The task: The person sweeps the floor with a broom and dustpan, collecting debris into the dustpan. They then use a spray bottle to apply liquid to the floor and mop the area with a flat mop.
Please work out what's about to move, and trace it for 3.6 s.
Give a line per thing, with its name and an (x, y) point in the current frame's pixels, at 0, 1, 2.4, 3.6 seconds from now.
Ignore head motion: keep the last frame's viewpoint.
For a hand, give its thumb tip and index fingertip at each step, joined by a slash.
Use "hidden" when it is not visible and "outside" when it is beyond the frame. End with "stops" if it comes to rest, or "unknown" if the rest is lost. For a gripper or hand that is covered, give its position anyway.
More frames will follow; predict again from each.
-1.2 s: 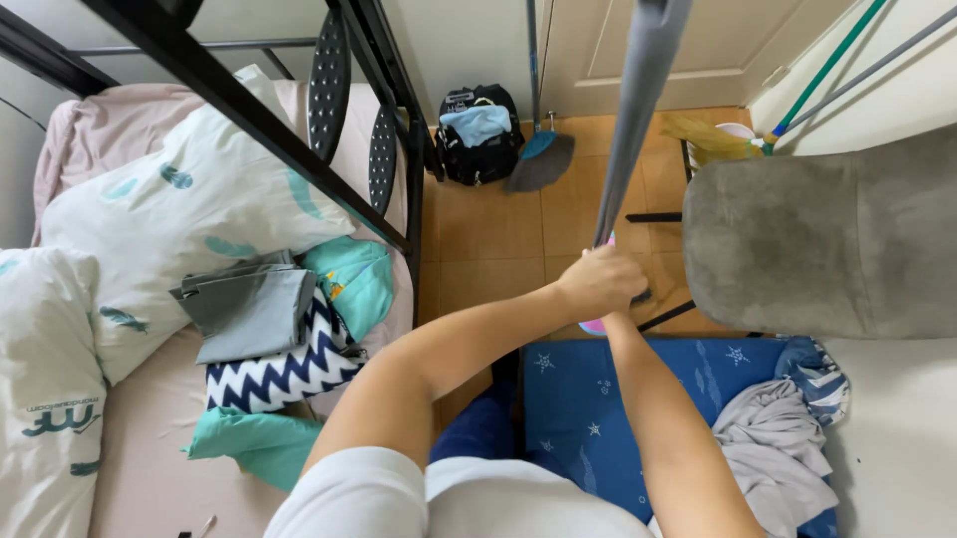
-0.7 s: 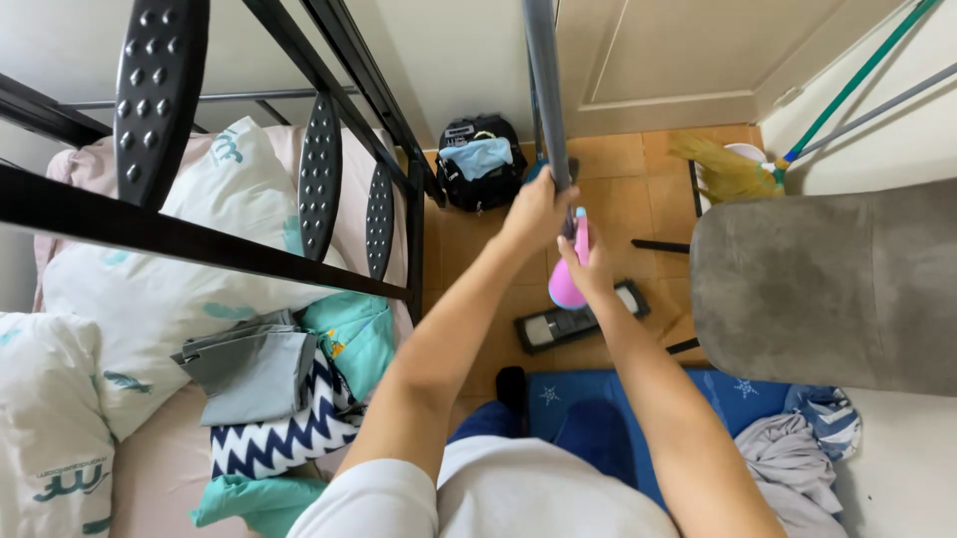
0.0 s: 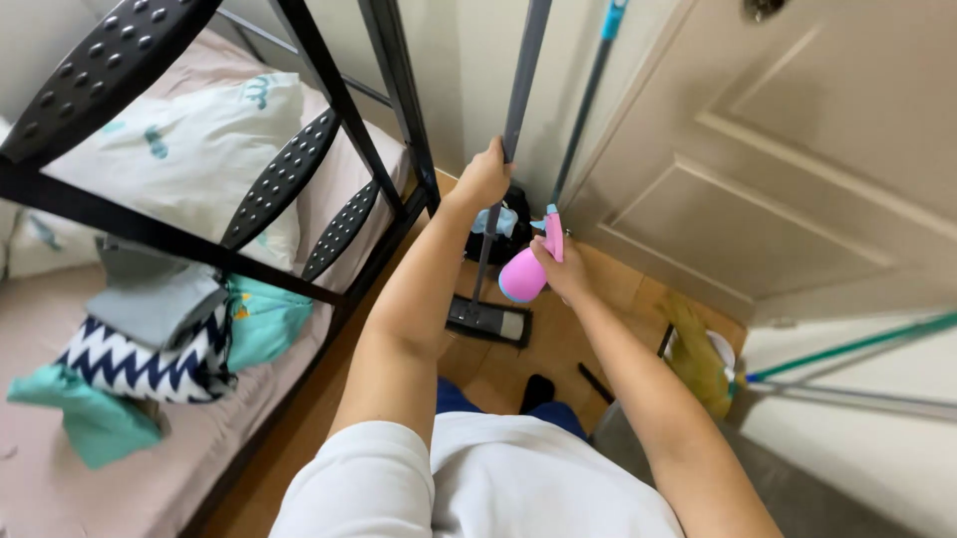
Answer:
flat mop with grey handle: (492, 232) (513, 207) (468, 418) (468, 418)
pink spray bottle: (526, 271) (518, 296) (428, 459) outside
left hand: (513, 164)/(503, 145) (505, 219)/(497, 202) (428, 480)/(419, 476) outside
right hand: (533, 244)/(541, 232) (507, 271)/(508, 265) (428, 457)/(430, 449) outside

